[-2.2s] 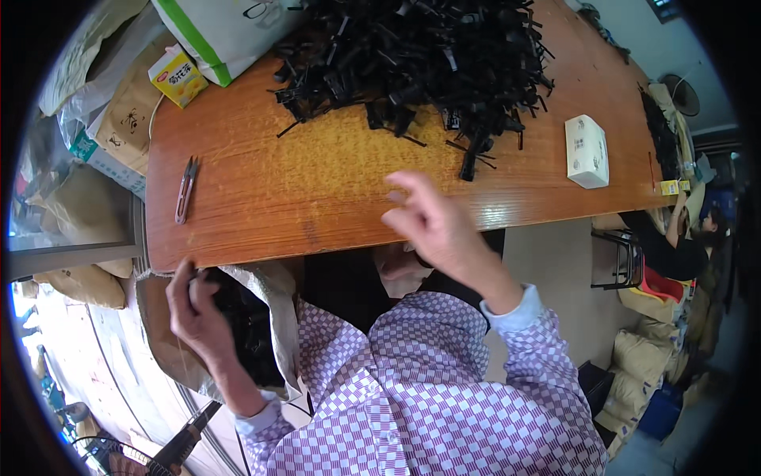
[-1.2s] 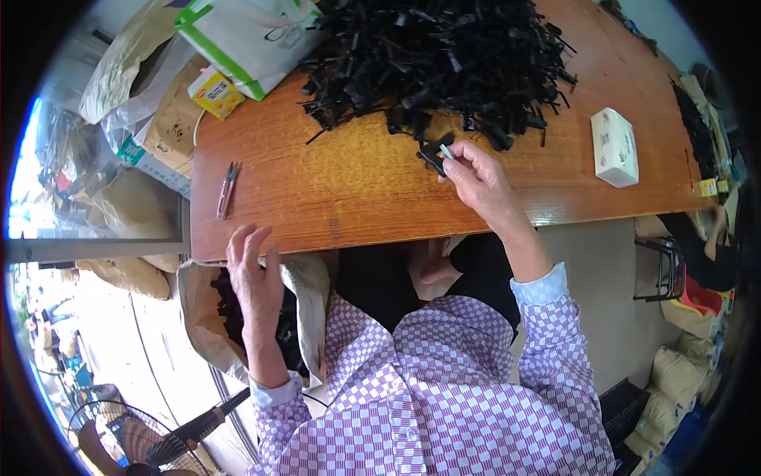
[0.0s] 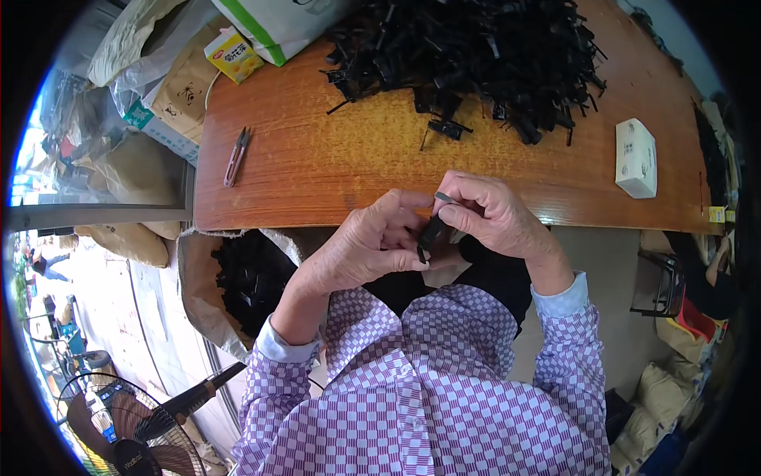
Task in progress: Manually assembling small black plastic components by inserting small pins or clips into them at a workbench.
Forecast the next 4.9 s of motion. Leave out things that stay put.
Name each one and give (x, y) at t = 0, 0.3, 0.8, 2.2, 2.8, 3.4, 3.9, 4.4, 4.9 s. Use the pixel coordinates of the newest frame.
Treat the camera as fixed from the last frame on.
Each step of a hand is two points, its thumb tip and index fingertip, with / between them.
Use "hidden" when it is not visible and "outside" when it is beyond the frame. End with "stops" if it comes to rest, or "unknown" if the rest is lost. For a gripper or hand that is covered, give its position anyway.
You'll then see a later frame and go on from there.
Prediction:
small metal blade tool: (445, 198) (447, 202) (416, 207) (453, 180) (409, 205) (378, 192) (396, 224) (414, 260) (434, 298)
black plastic part: (430, 233) (439, 232) (402, 201) (443, 211) (393, 204) (358, 194) (375, 241) (391, 308) hidden
black plastic part: (446, 127) (446, 127) (446, 127) (446, 127) (446, 127) (446, 127) (443, 135) (429, 274) (412, 300)
left hand: (422, 262)/(431, 203) (440, 252)/(436, 214) (412, 217)/(409, 188) (422, 211)/(431, 179) (401, 221)/(401, 182) (377, 203)/(368, 186) (377, 199)/(392, 204) (408, 267)/(445, 237) (422, 309)/(421, 273)
right hand: (441, 215)/(446, 214) (440, 222)/(445, 223) (424, 208)/(412, 191) (449, 199)/(442, 197) (414, 208)/(406, 217) (384, 193)/(379, 188) (453, 149)/(456, 126) (450, 266)/(438, 250) (443, 304)/(440, 292)

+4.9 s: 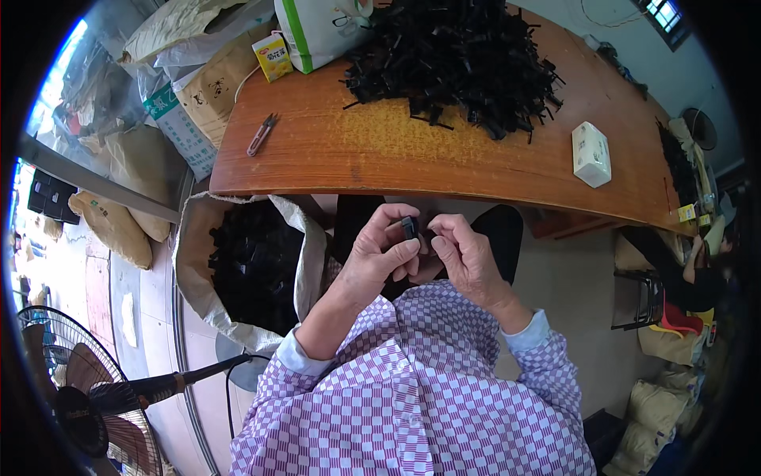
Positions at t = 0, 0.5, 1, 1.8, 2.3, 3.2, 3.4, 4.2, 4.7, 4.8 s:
small metal blade tool: (428, 233) (413, 236) (407, 224) (410, 224) (412, 224) (444, 138) (448, 127) (429, 215) (416, 216) (414, 216)
black plastic part: (410, 228) (401, 233) (398, 227) (419, 243) (401, 223) hidden hidden hidden hidden hidden
black plastic part: (433, 113) (433, 113) (433, 113) (433, 113) (433, 113) (433, 113) (433, 113) (409, 204) (396, 217) (396, 219)
left hand: (418, 243)/(416, 215) (408, 247)/(403, 223) (400, 231)/(398, 213) (413, 242)/(429, 216) (398, 236)/(402, 207) (318, 230)/(321, 210) (254, 235)/(247, 216) (398, 207)/(400, 183) (403, 228)/(392, 208) (404, 231)/(390, 211)
right hand: (436, 239)/(433, 227) (418, 242)/(412, 241) (409, 229)/(402, 224) (426, 237)/(417, 226) (418, 227)/(403, 219) (368, 206)/(362, 201) (436, 139)/(446, 124) (422, 226)/(420, 224) (416, 230)/(412, 228) (410, 227)/(406, 227)

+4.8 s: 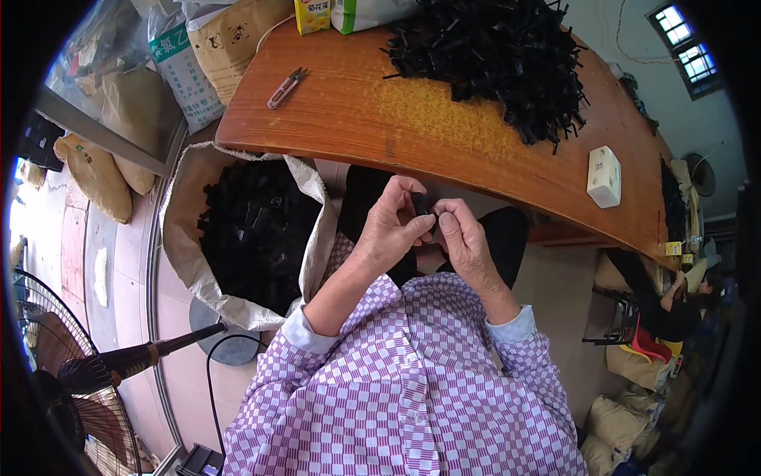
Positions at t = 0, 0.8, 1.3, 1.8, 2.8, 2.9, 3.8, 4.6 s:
small metal blade tool: (445, 204) (424, 201) (477, 202) (468, 211) (390, 189) (386, 186) (400, 81) (455, 197)
black plastic part: (420, 203) (414, 202) (438, 219) (441, 225) (383, 192) (378, 190) hidden hidden
black plastic part: hidden hidden hidden hidden hidden hidden (391, 71) (443, 195)
left hand: (434, 218)/(423, 195) (415, 211)/(416, 186) (436, 208)/(451, 194) (453, 235)/(465, 212) (385, 196)/(389, 168) (382, 195)/(386, 167) (325, 181)/(305, 143) (448, 209)/(445, 187)
right hand: (442, 215)/(435, 214) (425, 207)/(423, 204) (469, 216)/(462, 211) (453, 225)/(446, 218) (395, 189)/(383, 174) (392, 186)/(380, 171) (395, 87)/(394, 87) (461, 201)/(451, 206)

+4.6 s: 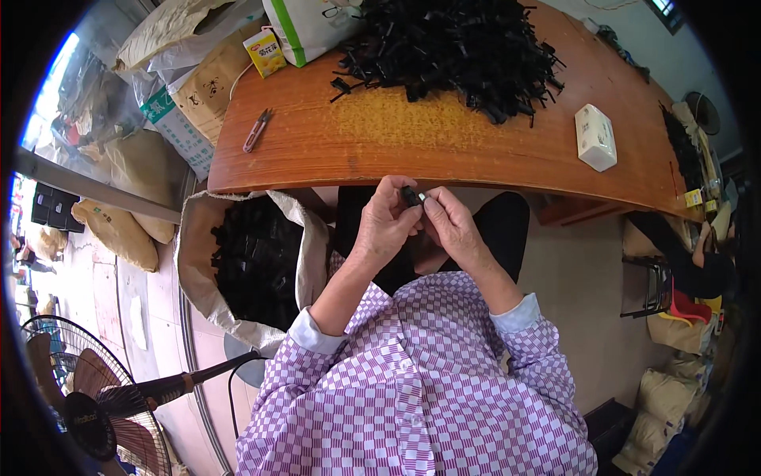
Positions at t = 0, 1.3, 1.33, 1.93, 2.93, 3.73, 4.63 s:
small metal blade tool: (422, 196) (425, 187) (428, 186) (432, 191) (356, 192) hidden (421, 191)
black plastic part: (410, 196) (392, 198) (396, 199) (417, 211) (354, 188) hidden hidden
black plastic part: (341, 86) (341, 86) (341, 86) (341, 86) (341, 86) (346, 90) (405, 202)
left hand: (419, 209)/(412, 189) (387, 191)/(396, 174) (390, 193)/(400, 176) (417, 222)/(426, 194) (356, 203)/(350, 177) (258, 231)/(252, 212) (418, 216)/(411, 186)
right hand: (427, 199)/(420, 206) (419, 195)/(410, 193) (421, 195)/(413, 193) (415, 209)/(413, 202) (357, 194)/(349, 184) (345, 102)/(346, 89) (416, 199)/(414, 206)

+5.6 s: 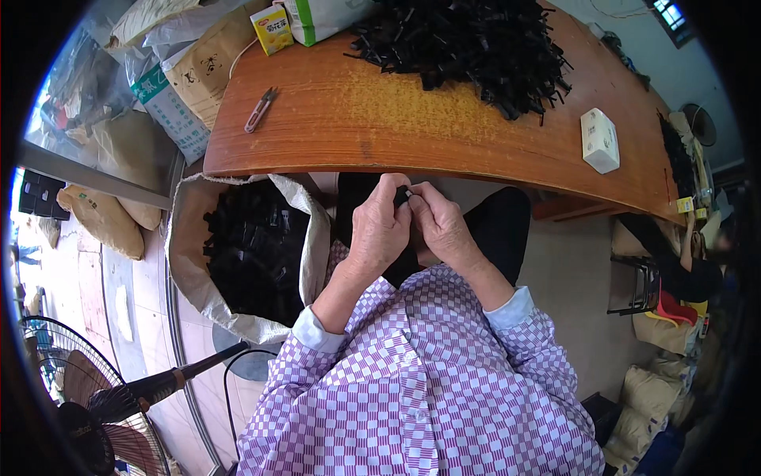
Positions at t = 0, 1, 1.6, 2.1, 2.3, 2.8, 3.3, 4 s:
small metal blade tool: (409, 193) (441, 186) (406, 186) (423, 185) (436, 184) (542, 179) hidden hidden
black plastic part: (401, 196) (425, 207) (401, 185) hidden hidden hidden hidden hidden
handful of black plastic parts: hidden hidden hidden hidden hidden hidden outside (455, 31)
left hand: (403, 205)/(401, 182) (427, 218)/(435, 188) (399, 197)/(405, 169) (261, 215)/(254, 194) (283, 206)/(276, 181) (356, 130)/(358, 103) outside (435, 56)/(431, 23)
right hand: (411, 198)/(408, 199) (430, 200)/(424, 197) (412, 188)/(398, 174) (366, 344)/(309, 342) outside unknown

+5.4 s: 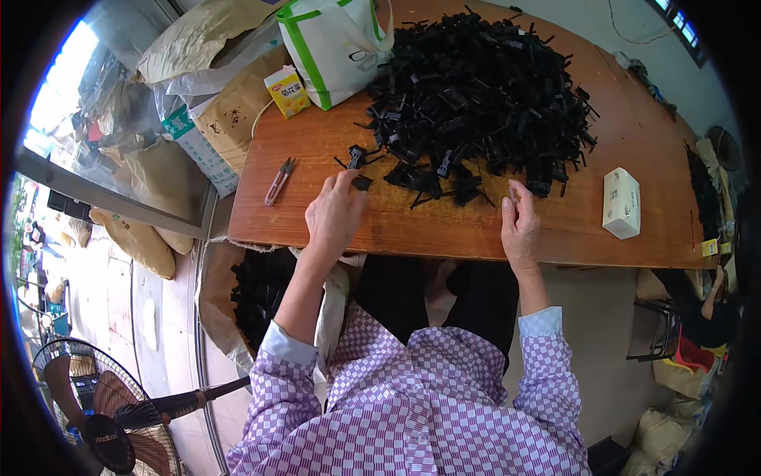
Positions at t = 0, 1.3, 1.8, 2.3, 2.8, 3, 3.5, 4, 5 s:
small metal blade tool: (514, 194) (518, 189) (482, 187) (436, 187) (379, 188) (404, 169) (357, 228) (419, 227) (417, 280)
black plastic part: (360, 182) (338, 140) (350, 163) (353, 195) (323, 211) (278, 211) (329, 231) (392, 253) (410, 273)
black plastic part: hidden hidden (373, 172) (382, 201) (365, 206) (384, 188) hidden hidden hidden
left hand: (359, 196)/(353, 178) (336, 143)/(338, 148) (343, 169)/(352, 173) (347, 204)/(362, 198) (314, 218)/(330, 212) (276, 219)/(296, 207) (325, 234)/(333, 226) (401, 268)/(395, 228) (414, 283)/(415, 264)
right hand: (507, 198)/(510, 183) (511, 194)/(509, 189) (420, 179)/(413, 167) (400, 194)/(388, 198) (384, 194)/(372, 195) (398, 177)/(393, 177) (343, 266)/(343, 215) (396, 251)/(404, 222) (423, 285)/(418, 280)

